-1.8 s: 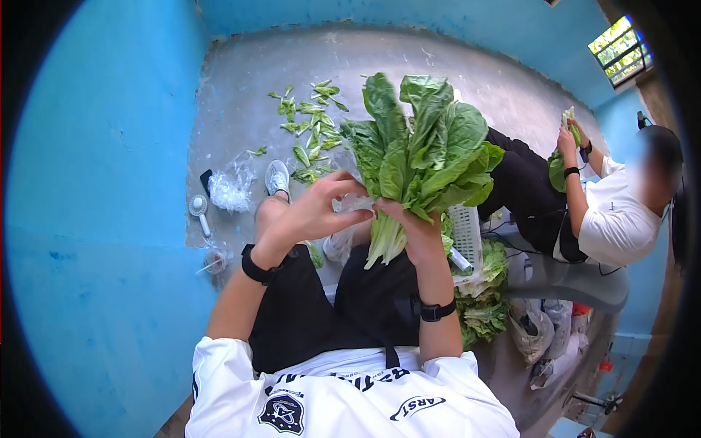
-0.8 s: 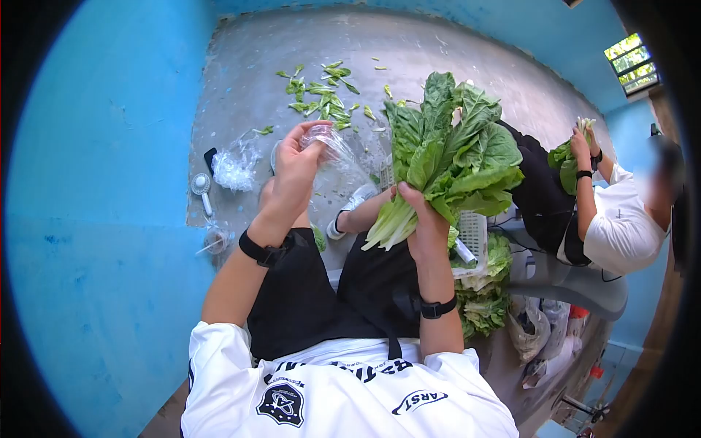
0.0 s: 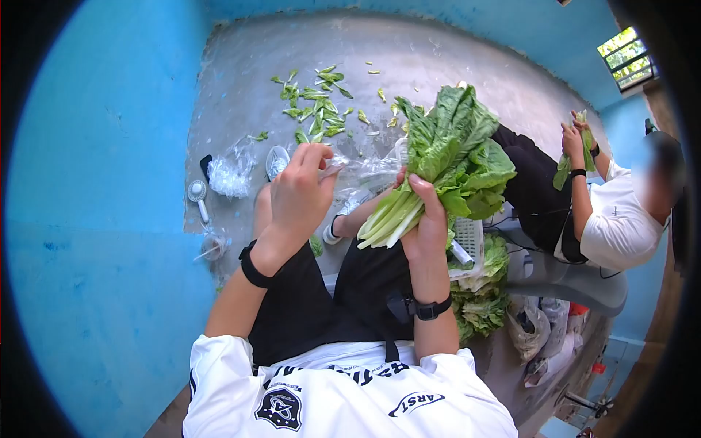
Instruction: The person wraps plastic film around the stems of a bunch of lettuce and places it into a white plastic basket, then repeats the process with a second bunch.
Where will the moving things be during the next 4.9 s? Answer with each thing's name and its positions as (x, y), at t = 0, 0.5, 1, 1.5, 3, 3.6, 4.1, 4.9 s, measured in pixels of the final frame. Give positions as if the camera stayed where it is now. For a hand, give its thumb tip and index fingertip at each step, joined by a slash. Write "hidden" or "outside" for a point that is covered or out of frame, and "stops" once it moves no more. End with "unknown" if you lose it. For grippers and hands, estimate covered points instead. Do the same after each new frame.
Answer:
bunch of green lettuce: (447, 166) (460, 175) (445, 156) (423, 156) (414, 152) (416, 146) (420, 143) (392, 147)
sheet of clear plastic film: (367, 170) (353, 156) (361, 191) (348, 205) (373, 202) (357, 229) (373, 242) (363, 256)
left hand: (336, 169)/(327, 159) (292, 133)/(297, 134) (343, 166)/(343, 175) (340, 174)/(351, 193) (385, 235)/(374, 229) (330, 197)/(337, 189) (382, 225)/(362, 194) (369, 218)/(362, 188)
right hand: (415, 179)/(406, 167) (440, 179)/(433, 168) (406, 199)/(400, 182) (395, 192)/(382, 168) (366, 183)/(359, 176) (376, 175)/(382, 160) (369, 185)/(367, 173) (358, 196)/(359, 177)

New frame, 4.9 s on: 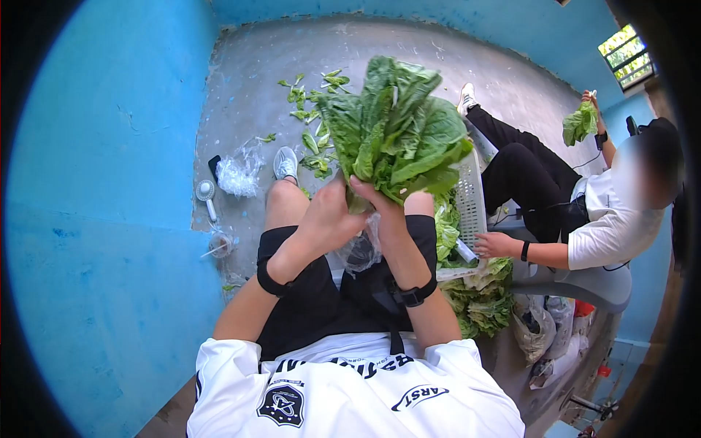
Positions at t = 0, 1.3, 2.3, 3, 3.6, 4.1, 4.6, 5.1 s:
bunch of green lettuce: (389, 137) (295, 157) (291, 161) (297, 137) (273, 161) (257, 169) (245, 135) (239, 146)
sheet of clear plastic film: (361, 243) (347, 232) (355, 223) (330, 219) (334, 195) (327, 199) (342, 203) (359, 210)
left hand: (368, 205)/(361, 177) (339, 210)/(336, 191) (328, 211)/(349, 182) (321, 178)/(348, 174) (287, 146)/(298, 162) (260, 149)/(279, 163) (293, 153)/(306, 150) (321, 194)/(315, 141)
right hand: (356, 183)/(358, 167) (369, 201)/(375, 200) (370, 178)/(373, 180) (332, 184)/(328, 179) (344, 204)/(345, 185) (342, 212)/(336, 200) (341, 225)/(328, 224) (362, 229)/(346, 226)

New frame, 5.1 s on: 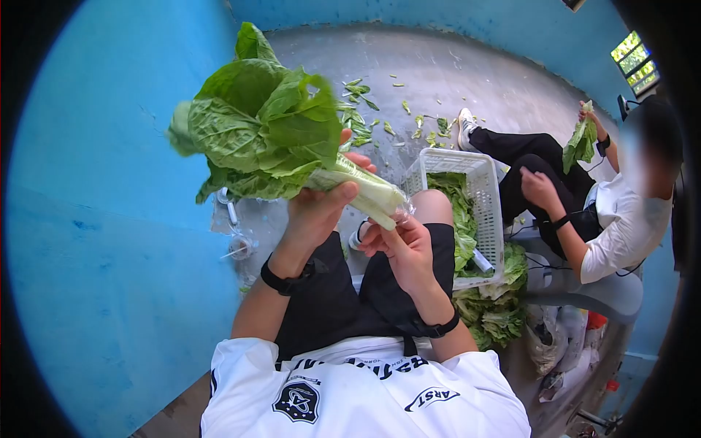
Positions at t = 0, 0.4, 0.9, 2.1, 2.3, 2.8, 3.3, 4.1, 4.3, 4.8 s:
bunch of green lettuce: (279, 137) (266, 141) (262, 151) (289, 149) (296, 150) (314, 146) (320, 148) (371, 152) (397, 148) (367, 133)
sheet of clear plastic film: (386, 203) (363, 203) (354, 216) (373, 214) (370, 218) (374, 222) (375, 220) (401, 256) (409, 254) hidden
left hand: (353, 183)/(348, 138) (327, 168)/(341, 158) (350, 174)/(348, 171) (361, 170)/(364, 175) (372, 183)/(373, 185) (362, 181)/(367, 175) (349, 175)/(363, 172) (392, 231)/(398, 197) (395, 223)/(400, 190) (394, 177)/(407, 175)
right hand: (387, 222)/(372, 220) (353, 234)/(342, 243) (355, 246)/(350, 255) (374, 244)/(361, 228) (386, 228)/(377, 212) (384, 197)/(387, 191) (384, 190)/(381, 192) (425, 234)/(415, 230) (429, 239)/(429, 230) (401, 206)/(408, 202)

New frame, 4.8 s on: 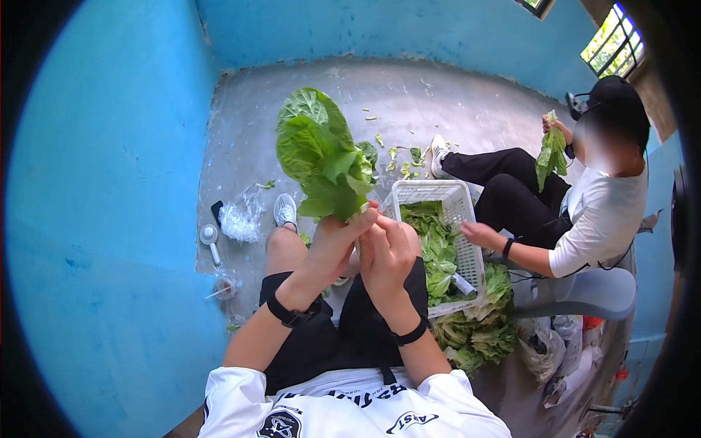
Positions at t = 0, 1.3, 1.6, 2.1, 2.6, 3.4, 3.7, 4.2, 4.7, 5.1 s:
bunch of green lettuce: (326, 162) (316, 164) (323, 153) (332, 161) (350, 150) (322, 156) (318, 162) (321, 164) (319, 177) (319, 180)
sheet of clear plastic film: hidden (358, 229) (352, 232) (348, 246) (350, 242) (355, 235) (357, 255) (341, 254) (334, 264) (334, 271)
left hand: (352, 200)/(367, 199) (352, 192)/(359, 191) (353, 187)/(369, 173) (356, 213)/(356, 197) (375, 197)/(371, 193) (359, 207)/(355, 205) (348, 214)/(354, 214) (319, 213)/(344, 214) (343, 225)/(341, 219) (339, 230)/(338, 238)
right hand: (363, 228)/(369, 223) (368, 196)/(365, 199) (365, 201)/(361, 202) (361, 206)/(344, 230) (377, 204)/(376, 207) (355, 248)/(362, 241) (371, 240)/(378, 239) (355, 241)/(354, 241) (348, 244)/(347, 246) (348, 250)/(344, 252)

